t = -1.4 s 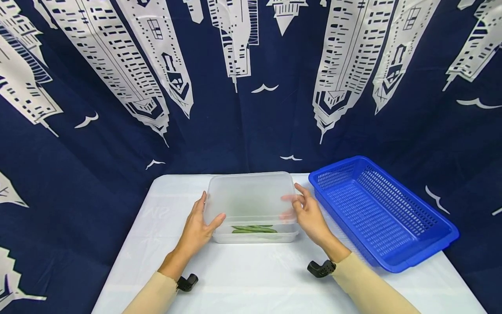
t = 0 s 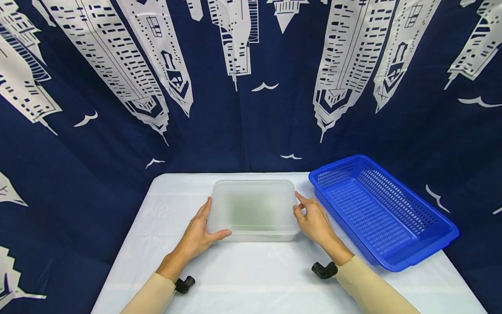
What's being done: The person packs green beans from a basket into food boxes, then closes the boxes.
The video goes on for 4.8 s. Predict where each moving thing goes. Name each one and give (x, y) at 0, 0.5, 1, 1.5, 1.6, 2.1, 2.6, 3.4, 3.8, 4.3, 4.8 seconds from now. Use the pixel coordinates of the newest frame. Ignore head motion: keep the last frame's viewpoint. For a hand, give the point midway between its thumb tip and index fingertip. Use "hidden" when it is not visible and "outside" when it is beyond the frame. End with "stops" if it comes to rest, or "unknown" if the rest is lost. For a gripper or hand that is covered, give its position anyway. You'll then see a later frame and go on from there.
left hand: (225, 213) (224, 216) (224, 216) (221, 210) (220, 211) (220, 209) (220, 209) (237, 200) stops
right hand: (302, 199) (301, 199) (299, 200) (299, 208) (299, 209) (299, 209) (299, 206) (292, 192) (285, 193) (284, 194) unknown

